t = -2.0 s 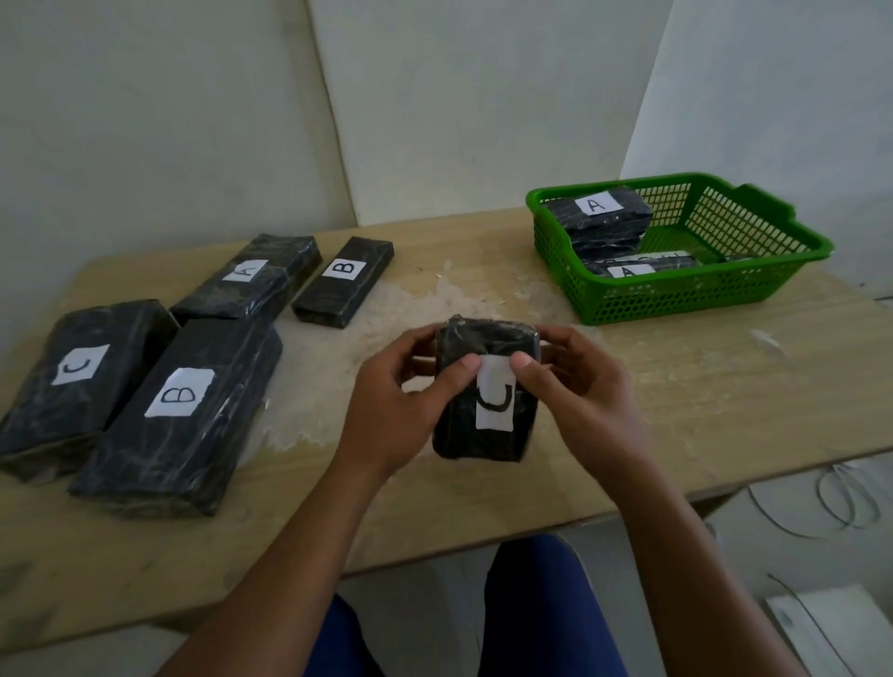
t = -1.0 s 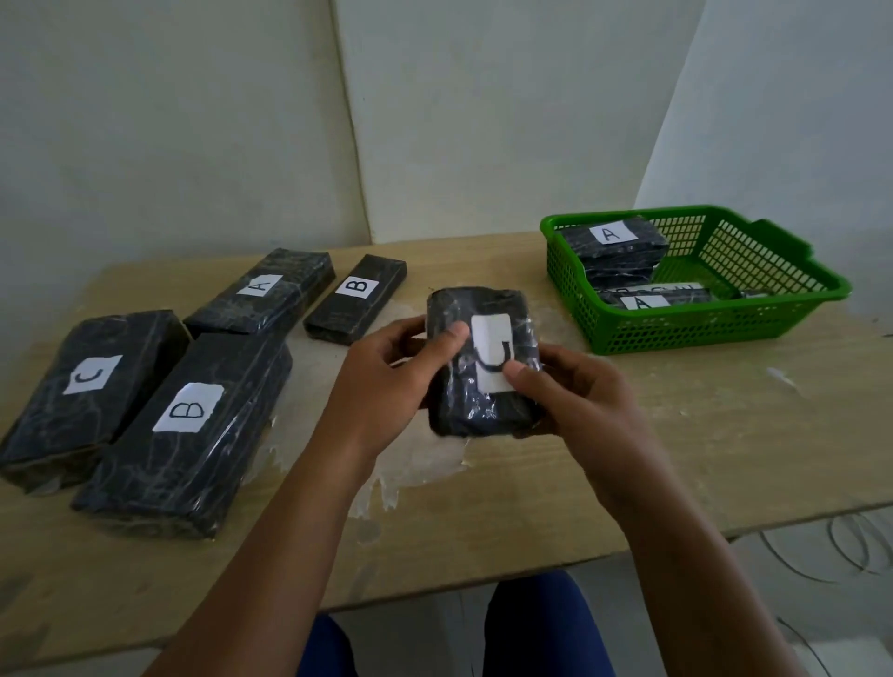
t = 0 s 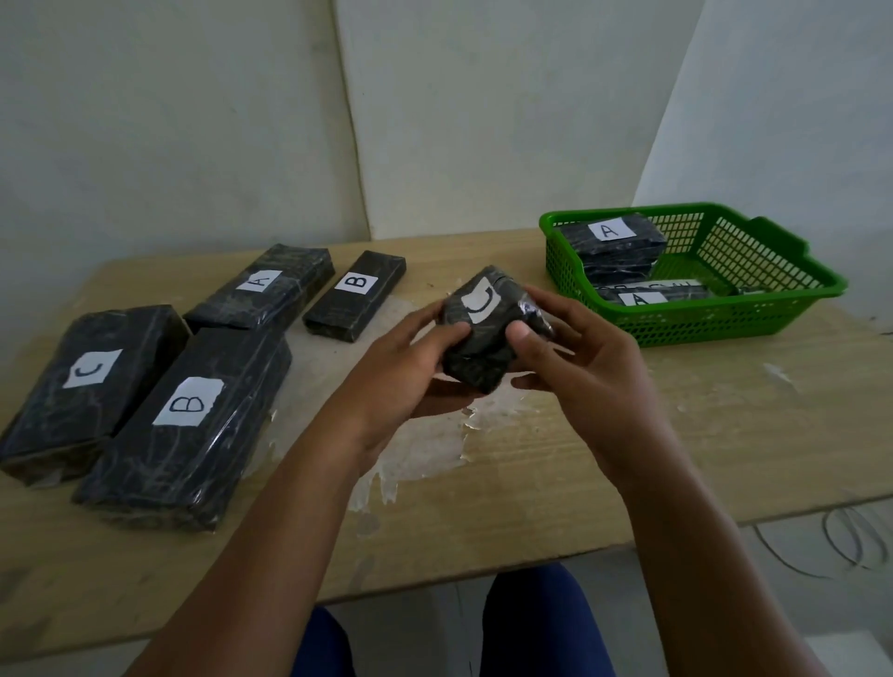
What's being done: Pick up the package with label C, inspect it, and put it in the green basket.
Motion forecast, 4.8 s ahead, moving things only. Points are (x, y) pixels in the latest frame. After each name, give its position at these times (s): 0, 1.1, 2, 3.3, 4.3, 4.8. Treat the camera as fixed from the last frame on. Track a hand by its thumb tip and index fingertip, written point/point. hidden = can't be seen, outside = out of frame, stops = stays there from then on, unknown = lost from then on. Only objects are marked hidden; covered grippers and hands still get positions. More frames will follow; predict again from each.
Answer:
small black package labeled C: (490, 327) (482, 333) (503, 377) (498, 322) (501, 350) (506, 325)
left hand: (462, 318)/(468, 298) (469, 301)/(472, 290) (493, 307)/(487, 285) (490, 343)/(473, 285) (487, 331)/(489, 277) (489, 316)/(480, 271)
right hand: (517, 333)/(522, 288) (495, 348)/(508, 282) (509, 336)/(505, 327) (512, 345)/(509, 338) (520, 332)/(521, 282) (507, 335)/(509, 292)

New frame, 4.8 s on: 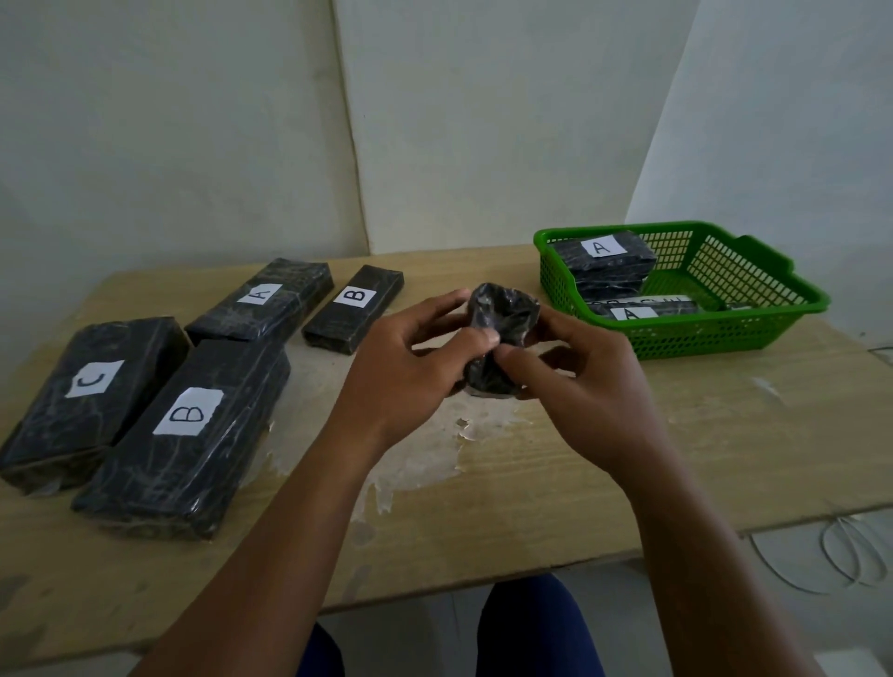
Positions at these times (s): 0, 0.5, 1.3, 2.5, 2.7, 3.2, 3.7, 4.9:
small black package labeled C: (500, 338) (497, 368) (498, 379) (492, 356) (493, 366) (501, 326) (482, 341) (509, 349)
left hand: (483, 329)/(475, 286) (488, 349)/(485, 321) (499, 334)/(488, 301) (444, 344)/(479, 311) (476, 320)/(462, 282) (468, 339)/(469, 290) (452, 296)/(425, 265) (448, 325)/(484, 360)
right hand: (500, 347)/(503, 306) (506, 349)/(499, 331) (516, 331)/(523, 347) (510, 332)/(533, 290) (512, 341)/(521, 299) (523, 341)/(565, 276) (513, 357)/(516, 316) (508, 346)/(522, 327)

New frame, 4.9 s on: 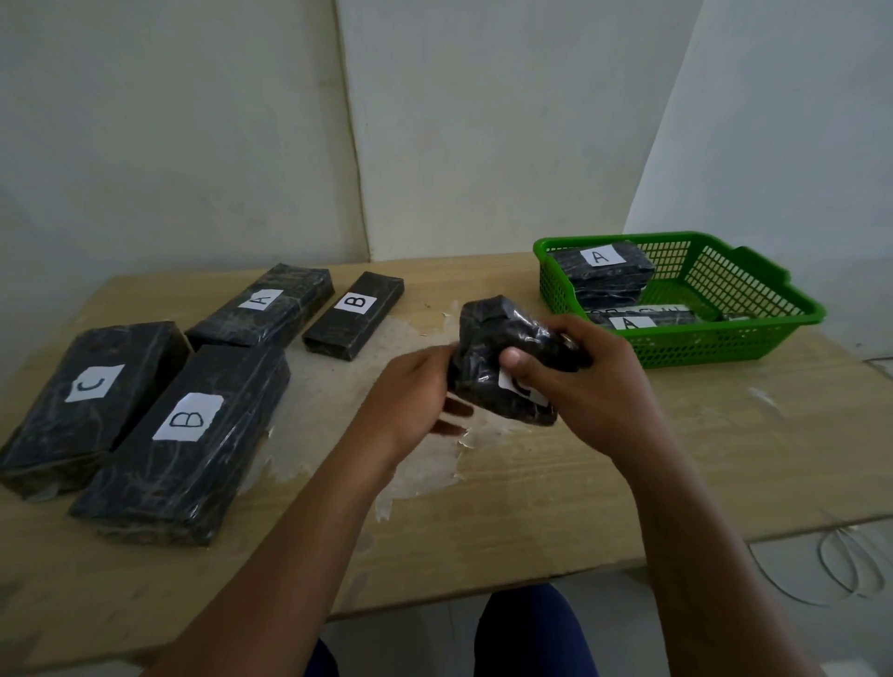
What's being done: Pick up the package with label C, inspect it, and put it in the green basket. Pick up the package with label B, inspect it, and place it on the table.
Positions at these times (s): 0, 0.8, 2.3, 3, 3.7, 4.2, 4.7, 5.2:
small black package labeled C: (509, 359) (523, 370) (721, 269) (693, 280) (696, 280) (682, 280) stops
left hand: (449, 334)/(485, 369) (527, 408)/(507, 312) (713, 283)/(700, 245) (667, 278)/(667, 268) (670, 285)/(673, 274) (671, 240)/(673, 233) (431, 411)/(438, 409) (371, 340)/(339, 307)
right hand: (508, 356)/(523, 337) (554, 340)/(549, 333) (669, 382)/(668, 380) (670, 381)/(671, 378) (669, 382)/(670, 377) (668, 386)/(670, 382) (605, 424)/(607, 415) (417, 401)/(428, 391)

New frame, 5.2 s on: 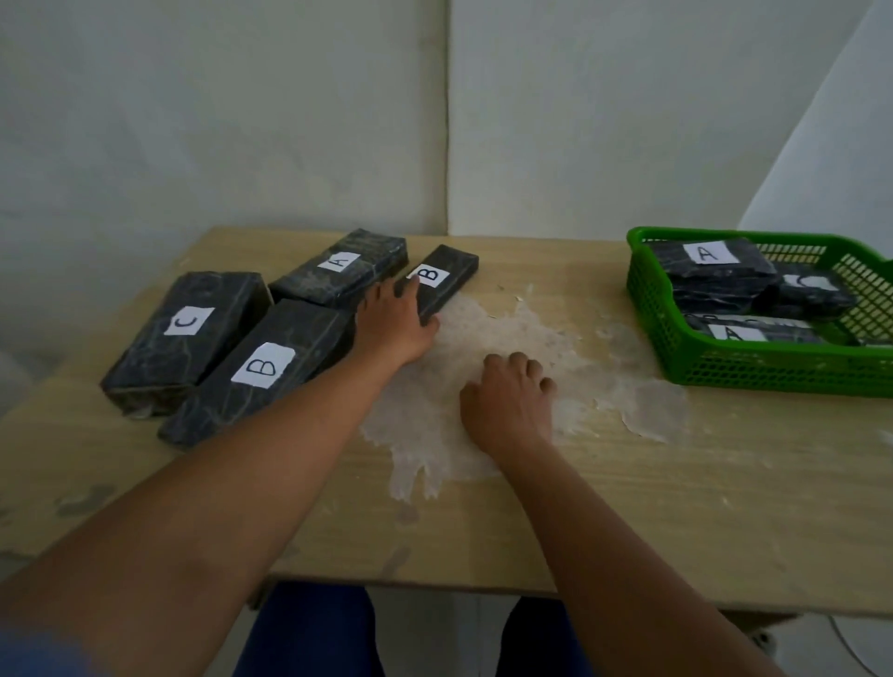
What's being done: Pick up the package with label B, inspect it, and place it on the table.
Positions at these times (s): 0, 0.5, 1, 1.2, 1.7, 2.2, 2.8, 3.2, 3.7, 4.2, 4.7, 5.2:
slim black package labeled B: (433, 282) (443, 331) (493, 370) (495, 362) (507, 360) (521, 349) (525, 322) (504, 301) (504, 297) (513, 291) (519, 265) (519, 295)
left hand: (439, 315)/(412, 277) (462, 387)/(422, 339) (471, 503)/(444, 353) (456, 371)/(434, 280) (474, 331)/(469, 295) (490, 338)/(480, 309) (479, 340)/(484, 299) (473, 317)/(489, 315) (470, 309)/(479, 307) (462, 264)/(503, 231) (496, 297)/(503, 232) (505, 254)/(500, 223)
right hand: (478, 384)/(491, 375) (475, 376)/(491, 361) (545, 342)/(565, 327) (551, 333)/(581, 293) (552, 340)/(571, 294) (559, 342)/(579, 296) (537, 345)/(520, 348) (526, 309)/(509, 313) (523, 300)/(511, 309) (516, 277)/(540, 220) (504, 321)/(528, 242) (511, 295)/(531, 238)

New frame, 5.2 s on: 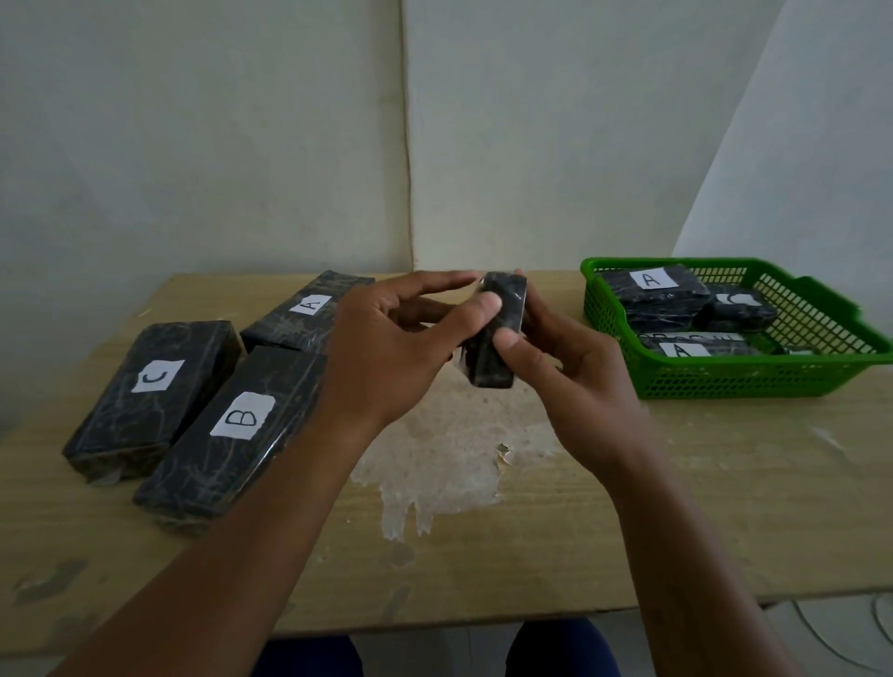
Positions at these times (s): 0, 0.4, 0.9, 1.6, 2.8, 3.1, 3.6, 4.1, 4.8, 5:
slim black package labeled B: (494, 329) (492, 379) (499, 378) (497, 354) (485, 337) (483, 355) (477, 348) (490, 318) (486, 325) (484, 343)
left hand: (484, 297)/(477, 270) (484, 310)/(496, 318) (478, 291)/(493, 307) (507, 361)/(492, 265) (482, 335)/(507, 341) (480, 338)/(499, 354) (476, 287)/(491, 292) (486, 333)/(495, 259) (471, 298)/(492, 276) (479, 312)/(508, 314)
right hand: (493, 334)/(504, 280) (503, 291)/(490, 332) (507, 290)/(487, 307) (516, 365)/(530, 280) (498, 339)/(472, 349) (487, 333)/(468, 355) (503, 328)/(498, 273) (511, 337)/(508, 273) (498, 329)/(502, 279) (507, 306)/(499, 306)

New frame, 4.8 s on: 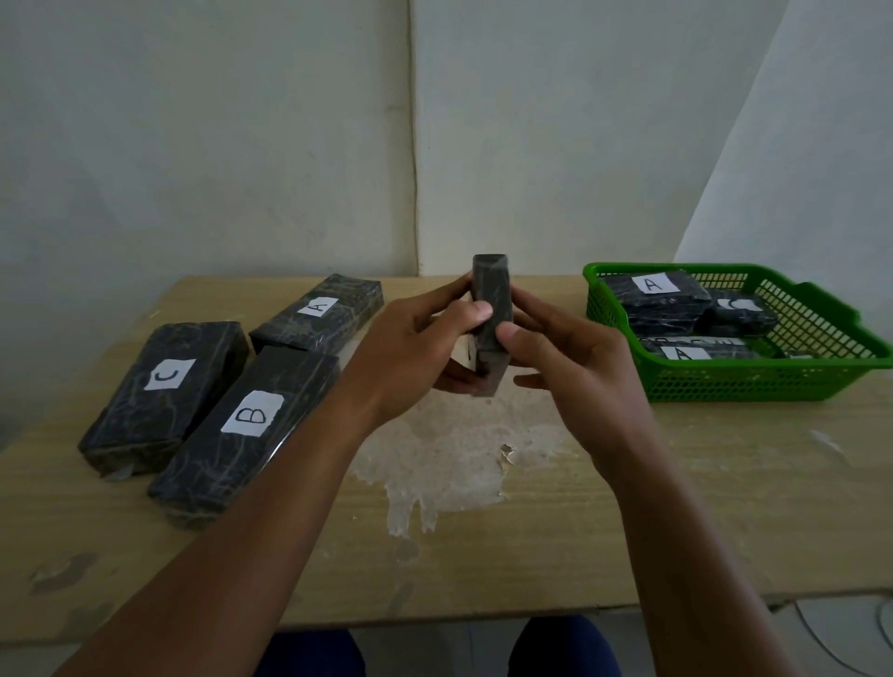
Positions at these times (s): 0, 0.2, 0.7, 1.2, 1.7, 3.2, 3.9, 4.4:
slim black package labeled B: (490, 324) (488, 341) (488, 367) (492, 372) (491, 368) (470, 358) (489, 300) (489, 342)
left hand: (475, 298)/(496, 278) (483, 312)/(511, 314) (491, 292)/(498, 330) (509, 340)/(496, 288) (499, 350)/(491, 274) (470, 315)/(485, 341) (490, 355)/(480, 264) (490, 315)/(505, 343)
right hand: (502, 328)/(506, 279) (511, 306)/(503, 306) (514, 288)/(496, 319) (495, 348)/(518, 294) (504, 366)/(514, 282) (494, 333)/(491, 288) (501, 366)/(499, 304) (504, 332)/(506, 291)

